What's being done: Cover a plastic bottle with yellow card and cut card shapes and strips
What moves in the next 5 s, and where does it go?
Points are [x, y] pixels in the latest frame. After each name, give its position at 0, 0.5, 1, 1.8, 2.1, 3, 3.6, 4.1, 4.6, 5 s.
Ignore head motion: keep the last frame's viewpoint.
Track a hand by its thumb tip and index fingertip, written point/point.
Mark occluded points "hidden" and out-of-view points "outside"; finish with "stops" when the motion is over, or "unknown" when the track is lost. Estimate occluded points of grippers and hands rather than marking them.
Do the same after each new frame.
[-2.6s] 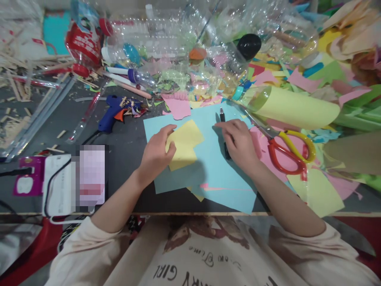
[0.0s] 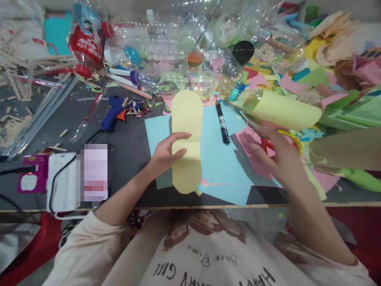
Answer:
yellow rounded card cutout: [187, 140] [185, 139] [183, 137] [191, 141] [190, 140] [191, 141] [193, 142] [194, 143] stops
red and yellow scissors: [268, 137] [266, 141] [254, 155] [239, 157] [240, 156] [239, 156] [240, 160] [233, 161] stops
left hand: [188, 148]/[190, 137] [189, 146]/[188, 137] [184, 148]/[186, 136] [193, 155]/[192, 142] [191, 156]/[191, 140] [192, 157]/[193, 141] [194, 159]/[196, 142] [193, 160]/[197, 144] stops
right hand: [249, 146]/[247, 132] [262, 145]/[260, 129] [247, 164]/[248, 153] [232, 168]/[230, 153] [233, 168]/[231, 153] [232, 167]/[229, 155] [231, 170]/[231, 158] [224, 173]/[224, 157] [225, 172]/[225, 162] [225, 176]/[223, 159]

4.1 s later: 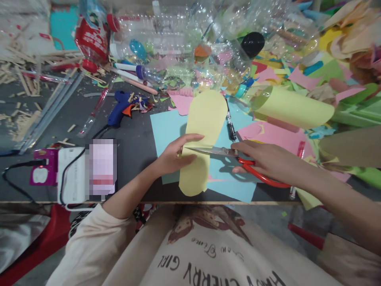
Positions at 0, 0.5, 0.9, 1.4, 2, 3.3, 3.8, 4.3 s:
yellow rounded card cutout: [200, 138] [200, 139] [199, 141] [199, 140] [190, 132] [126, 140] [132, 136] [144, 134]
yellow rounded card cutout: hidden hidden hidden hidden hidden [144, 165] [150, 162] [158, 161]
red and yellow scissors: [239, 156] [240, 158] [239, 157] [238, 157] [277, 146] [304, 152] stops
light blue card sheet: [214, 161] [214, 161] [214, 161] [214, 161] [214, 161] [210, 134] [233, 125] [266, 113]
left hand: [199, 155]/[203, 139] [201, 156]/[203, 139] [199, 156]/[204, 139] [199, 156]/[205, 141] [191, 138]/[193, 131] [123, 157]/[116, 143] [131, 152]/[122, 141] [142, 147]/[133, 137]
right hand: [230, 169]/[229, 154] [231, 168]/[230, 158] [232, 171]/[228, 155] [232, 169]/[229, 157] [280, 153]/[274, 143] [208, 164]/[204, 158] unknown

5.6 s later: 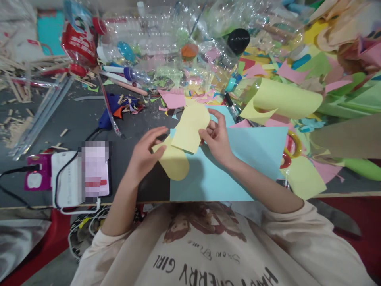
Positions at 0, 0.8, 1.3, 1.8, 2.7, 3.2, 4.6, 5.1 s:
yellow rounded card cutout: [190, 127] [199, 120] [198, 125] [198, 125] [202, 124] [192, 113] [191, 116] [190, 115]
yellow rounded card cutout: [174, 162] [167, 145] [152, 134] [152, 136] [162, 144] [162, 151] stops
black pen: [232, 106] [232, 106] [232, 106] [232, 106] [232, 106] [232, 106] [248, 95] [239, 128]
left hand: [164, 145]/[167, 131] [160, 133]/[167, 128] [159, 150]/[159, 133] [158, 155]/[159, 137] [168, 154]/[174, 141] [188, 153]/[194, 153] [194, 154]/[202, 137] [195, 153]/[202, 137]
right hand: [195, 128]/[205, 110] [207, 119]/[216, 98] [205, 123]/[208, 107] [205, 122]/[208, 105] [209, 122]/[211, 108] [200, 114]/[201, 93] [253, 87]/[247, 70] [213, 113]/[213, 119]

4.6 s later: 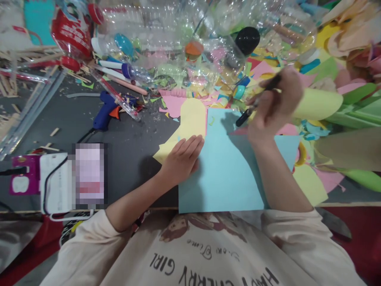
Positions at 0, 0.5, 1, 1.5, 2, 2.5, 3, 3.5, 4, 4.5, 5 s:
yellow rounded card cutout: [193, 118] [192, 118] [191, 118] [188, 118] [188, 118] [188, 118] [188, 119] [189, 118] [187, 118] [177, 130] [180, 133]
black pen: [257, 101] [247, 136] [215, 148] [233, 147] [241, 135] [241, 136] [241, 136] [235, 138] [196, 98] stops
light blue card sheet: [232, 173] [232, 173] [232, 173] [232, 173] [232, 173] [232, 173] [232, 173] [232, 173] [232, 173] [232, 174] [254, 178]
left hand: [195, 158]/[204, 141] [196, 158]/[204, 141] [200, 161]/[203, 142] [196, 160]/[200, 141] [197, 159]/[201, 142] [196, 159]/[202, 142] [196, 158]/[202, 142] [196, 159]/[202, 142] [195, 158]/[200, 142] [176, 142]/[185, 135] [184, 144]/[191, 137]
right hand: [263, 92]/[257, 73] [219, 118]/[217, 124] [203, 136]/[193, 132] [206, 133]/[203, 133] [210, 133]/[214, 138] [210, 134]/[214, 139] [210, 133]/[214, 139] [211, 127]/[213, 121] [209, 130]/[210, 135] [216, 137]/[214, 140] [247, 145]/[239, 145]

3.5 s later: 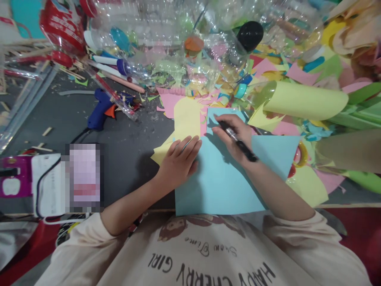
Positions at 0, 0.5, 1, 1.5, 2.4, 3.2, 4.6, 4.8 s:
yellow rounded card cutout: [188, 118] [186, 118] [175, 131] [178, 133] [172, 123] stops
black pen: [236, 139] [196, 97] stops
light blue card sheet: [232, 175] [232, 175] [232, 176] [254, 180] [248, 102] [220, 129] [223, 144] [221, 144]
left hand: [195, 160]/[201, 142] [194, 159]/[199, 142] [174, 143]/[183, 135] [183, 145]/[190, 137] [197, 159]/[193, 157] unknown
right hand: [210, 127]/[213, 121] [209, 130]/[209, 136] [216, 138]/[214, 141] [248, 147]/[239, 146] [192, 126]/[178, 140] [206, 169]/[202, 149] [184, 125]/[190, 129] [185, 126]/[190, 129]

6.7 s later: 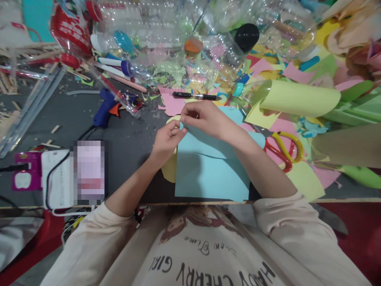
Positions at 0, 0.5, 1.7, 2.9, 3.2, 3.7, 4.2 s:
light blue card sheet: [218, 142] [219, 142] [215, 143] [207, 131] [207, 127] [204, 117] [211, 95]
left hand: [193, 129]/[184, 133] [194, 131]/[185, 133] [188, 124]/[179, 137] [172, 117]/[171, 124] [172, 115]/[170, 123] [163, 109]/[164, 119] [151, 107]/[157, 109]
right hand: [183, 121]/[186, 124] [185, 118]/[188, 123] [185, 127]/[191, 129] [223, 113]/[230, 120] [249, 104]/[254, 111] unknown

